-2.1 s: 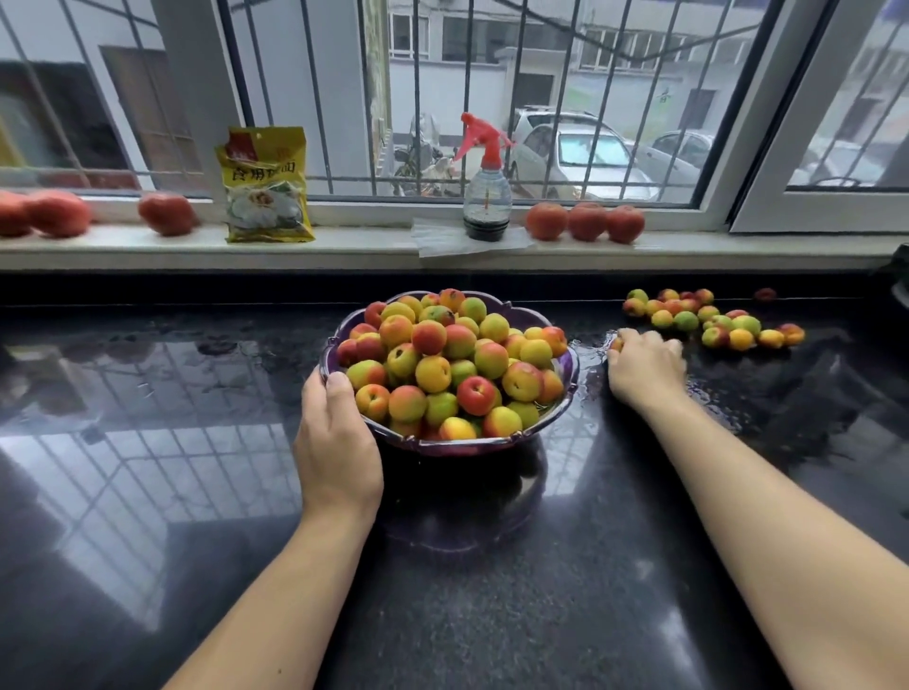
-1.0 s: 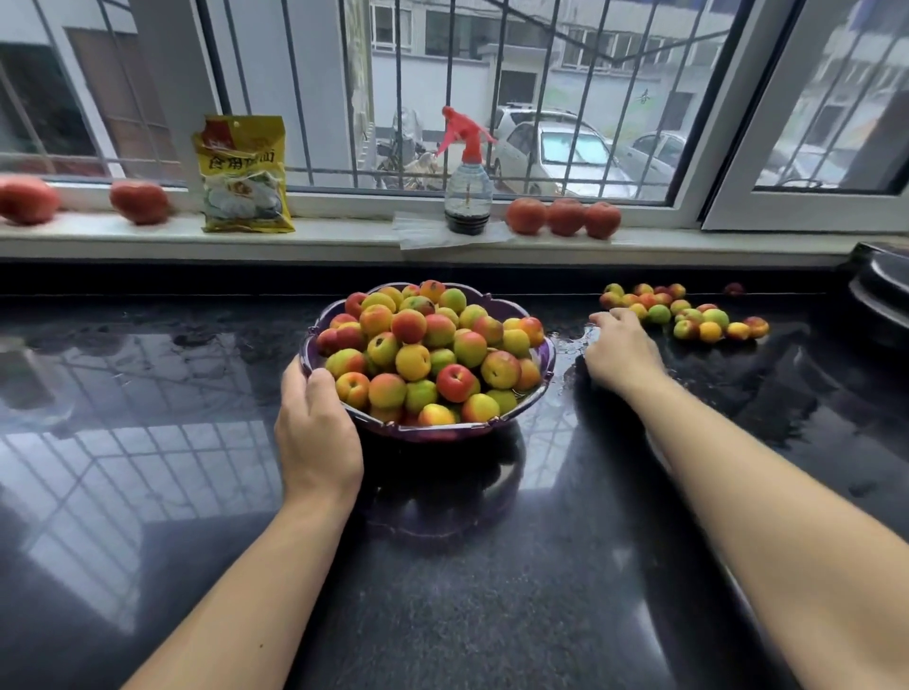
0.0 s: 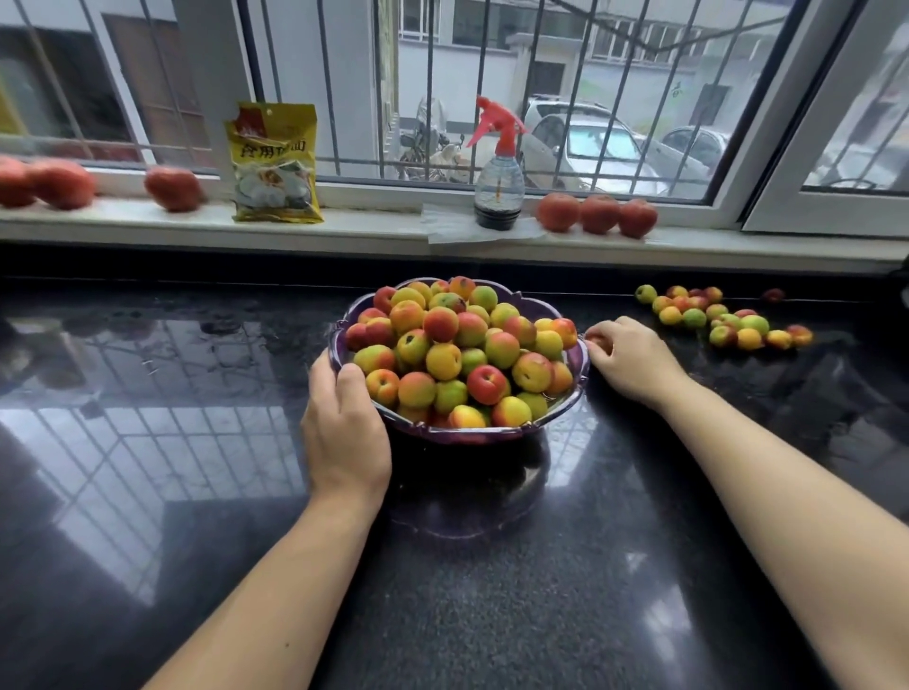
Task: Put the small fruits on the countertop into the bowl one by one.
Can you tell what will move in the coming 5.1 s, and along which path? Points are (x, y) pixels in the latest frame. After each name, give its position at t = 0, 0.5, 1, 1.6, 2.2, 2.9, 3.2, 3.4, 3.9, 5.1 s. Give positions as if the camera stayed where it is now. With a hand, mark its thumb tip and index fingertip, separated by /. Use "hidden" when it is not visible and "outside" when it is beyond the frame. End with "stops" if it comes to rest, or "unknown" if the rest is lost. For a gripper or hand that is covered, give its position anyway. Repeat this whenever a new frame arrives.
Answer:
purple bowl: (459, 368) (459, 368) (458, 373) (470, 365) (559, 344) stops
red-orange apricot: (599, 343) (530, 305) hidden hidden hidden hidden hidden hidden hidden hidden
green apricot: (693, 317) (693, 317) (693, 317) (693, 317) (693, 317) (693, 317) (693, 317) (693, 317) hidden (653, 306)
left hand: (337, 364)/(362, 355) (339, 359)/(366, 348) (321, 324)/(334, 335) (332, 325)/(373, 330) (358, 339)/(381, 331) (361, 342)/(380, 330) (360, 340)/(382, 330) (363, 344)/(382, 320) (412, 323)/(394, 306) (410, 329)/(406, 311)
right hand: (583, 343)/(584, 343) (534, 271)/(532, 295) (602, 319)/(558, 337) (613, 326)/(581, 349) (658, 325)/(666, 314) (542, 269)/(536, 264) (599, 272)/(587, 276) (635, 354)/(625, 346) (656, 327)/(671, 306) (644, 309)/(656, 307)

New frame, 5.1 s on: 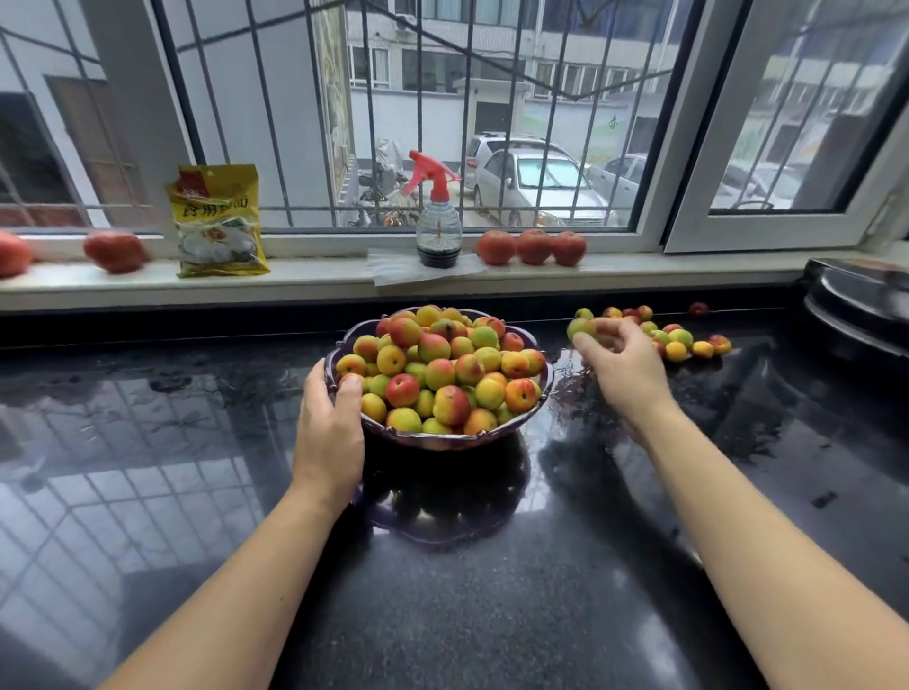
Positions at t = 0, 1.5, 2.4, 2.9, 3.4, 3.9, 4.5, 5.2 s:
green apricot: (579, 330) (559, 354) stops
green apricot with red patch: (658, 339) (637, 351) (582, 318) (526, 320) stops
red and green apricot: (658, 337) (658, 337) hidden hidden hidden hidden (622, 336) (544, 325)
left hand: (351, 373)/(346, 356) (374, 387)/(391, 368) (379, 389)/(388, 371) (388, 384)/(399, 368) (390, 393)/(388, 362) (389, 394)/(397, 365) (391, 391)/(386, 362) (390, 394)/(398, 369)
right hand: (571, 334)/(582, 331) (625, 365)/(624, 350) (569, 317)/(574, 306) (604, 316)/(592, 322) (613, 359)/(631, 343) (632, 363)/(642, 352) (602, 333)/(612, 326) (624, 344)/(607, 343)

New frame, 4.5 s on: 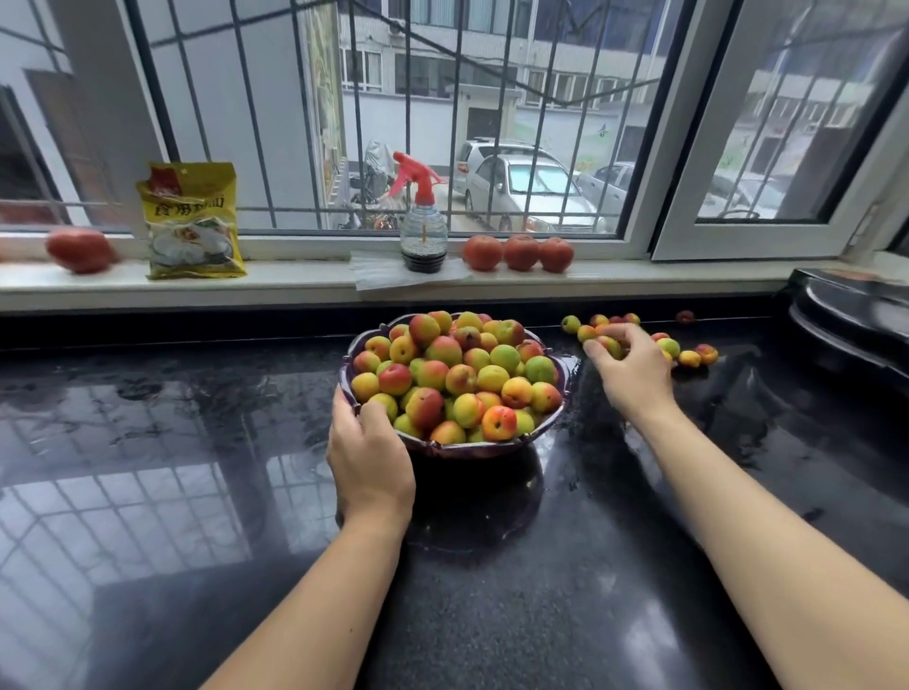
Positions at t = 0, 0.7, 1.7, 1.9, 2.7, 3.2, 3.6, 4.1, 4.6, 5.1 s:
red and green apricot: (608, 346) (526, 335) stops
orange apricot: (587, 333) (587, 333) (587, 333) (587, 333) (587, 333) (587, 333) (598, 336) (612, 341) (584, 335) (545, 327)
left hand: (367, 403)/(363, 371) (366, 405)/(376, 379) (368, 400)/(374, 373) (366, 402)/(372, 375) (370, 392)/(339, 368) (363, 397)/(354, 387) (373, 385)/(337, 359) (371, 384)/(342, 359) (374, 385)/(346, 359) (360, 388)/(334, 364)
right hand: (589, 342)/(599, 335) (611, 354)/(594, 352) (629, 391)/(635, 388) (647, 415)/(659, 403) (585, 307)/(564, 312) (582, 339)/(550, 367) (570, 356)/(574, 322) (607, 346)/(607, 344) (534, 420)/(528, 402) (541, 327)/(552, 322)

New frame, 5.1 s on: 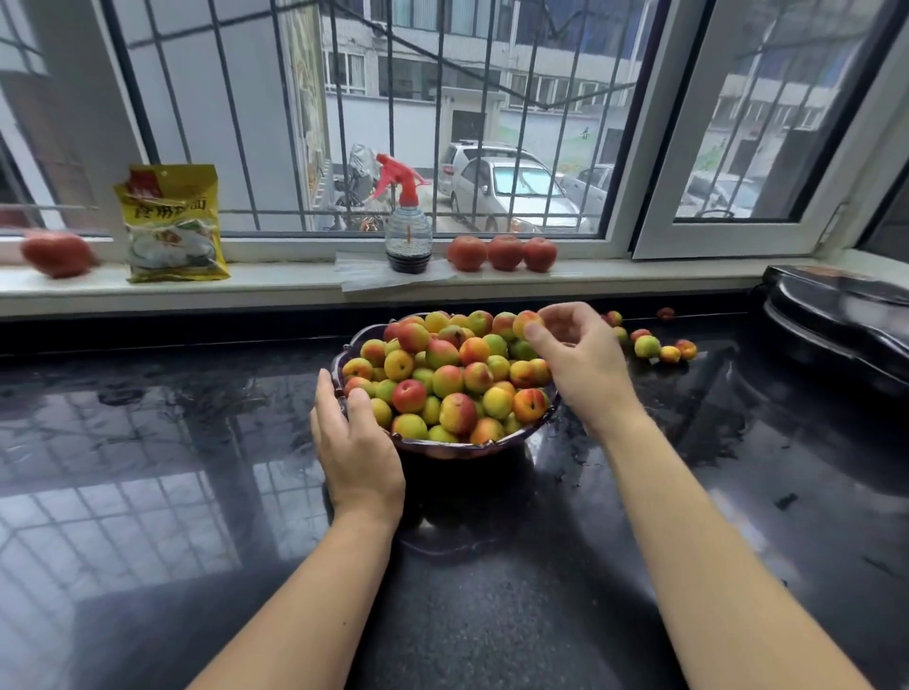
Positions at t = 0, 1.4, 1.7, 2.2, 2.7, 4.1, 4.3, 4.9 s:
yellow-green apricot: (555, 322) (555, 322) (553, 322) (552, 321) hidden (542, 406) stops
yellow-orange apricot: (587, 328) (587, 328) (587, 328) (587, 328) (587, 328) hidden (581, 335) (511, 344)
left hand: (346, 387)/(320, 364) (339, 368)/(326, 353) (346, 389)/(336, 358) (347, 389)/(337, 357) (346, 388)/(340, 353) (355, 383)/(350, 344) stops
right hand: (524, 324)/(534, 319) (568, 375)/(551, 371) (539, 330)/(541, 303) (547, 345)/(553, 320) (537, 331)/(543, 322) (576, 345)/(576, 320) (583, 341)/(585, 326) (506, 347)/(508, 322)

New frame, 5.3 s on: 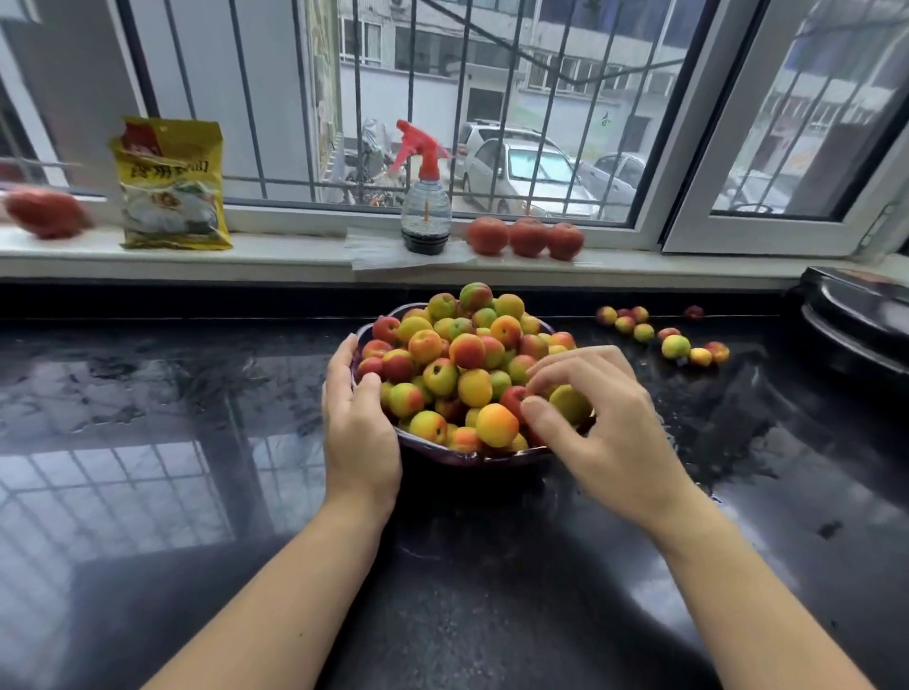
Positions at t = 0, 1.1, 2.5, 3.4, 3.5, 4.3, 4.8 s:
large green apricot: (675, 347) (675, 347) (664, 349) (509, 363) (509, 365) (540, 351) (540, 351)
small yellow-red apricot: (625, 324) (625, 324) (625, 324) (625, 324) (625, 324) (596, 300) (579, 287)
left hand: (361, 373)/(352, 332) (365, 373)/(369, 333) (368, 377)/(372, 335) (368, 376)/(365, 332) (367, 375)/(364, 330) (371, 378)/(374, 334) (373, 375)/(373, 329)
right hand: (525, 400)/(529, 393) (596, 324)/(597, 301) (663, 361)/(676, 340) (501, 369)/(503, 340) (516, 352)/(516, 321) (604, 331)/(615, 321) (564, 290)/(565, 272)

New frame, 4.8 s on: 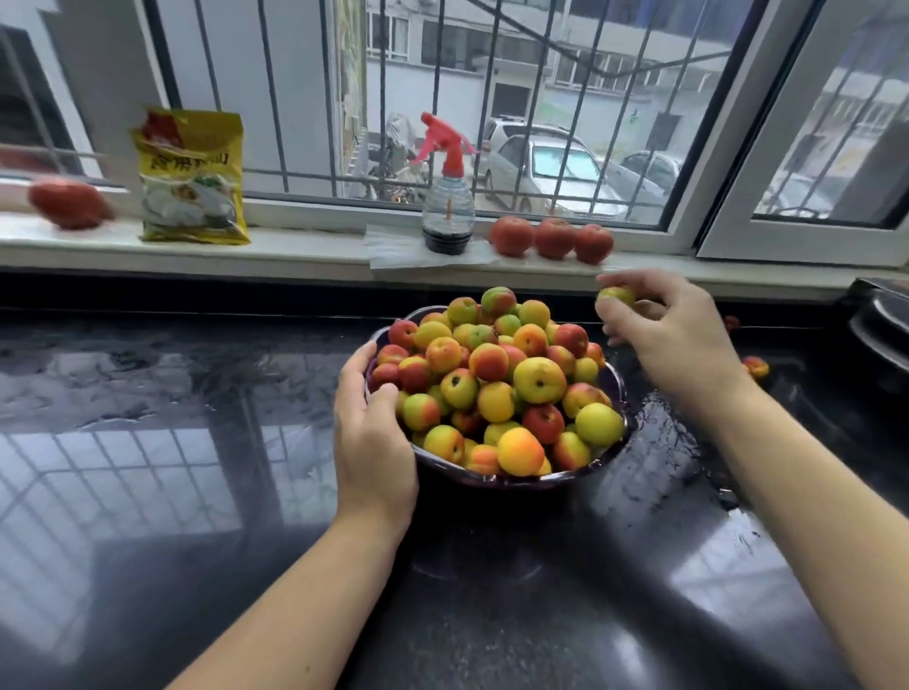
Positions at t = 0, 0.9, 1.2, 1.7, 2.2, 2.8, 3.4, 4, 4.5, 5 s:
purple bowl: (494, 398) (510, 415) (574, 378) stops
yellow apricot with red blush: (735, 371) (735, 371) (735, 371) (704, 384) (648, 406) (626, 381) stops
small green apricot: (675, 344) (675, 344) (675, 344) (675, 344) (675, 344) (675, 344) (638, 331) (583, 313) stops
left hand: (386, 385)/(388, 335) (412, 438)/(363, 392) (374, 403)/(358, 392) (413, 405)/(400, 371) (426, 411)/(413, 391) (436, 392)/(423, 354) (477, 366)/(482, 337) (477, 366)/(469, 334) stops
right hand: (595, 299)/(596, 279) (663, 387)/(610, 410) (695, 425)/(672, 410) (725, 386)/(728, 374) (647, 408)/(647, 388) (711, 384)/(697, 355) (668, 295)/(673, 294) (585, 307)/(580, 297) (684, 345)/(696, 326) (686, 353)/(682, 344)

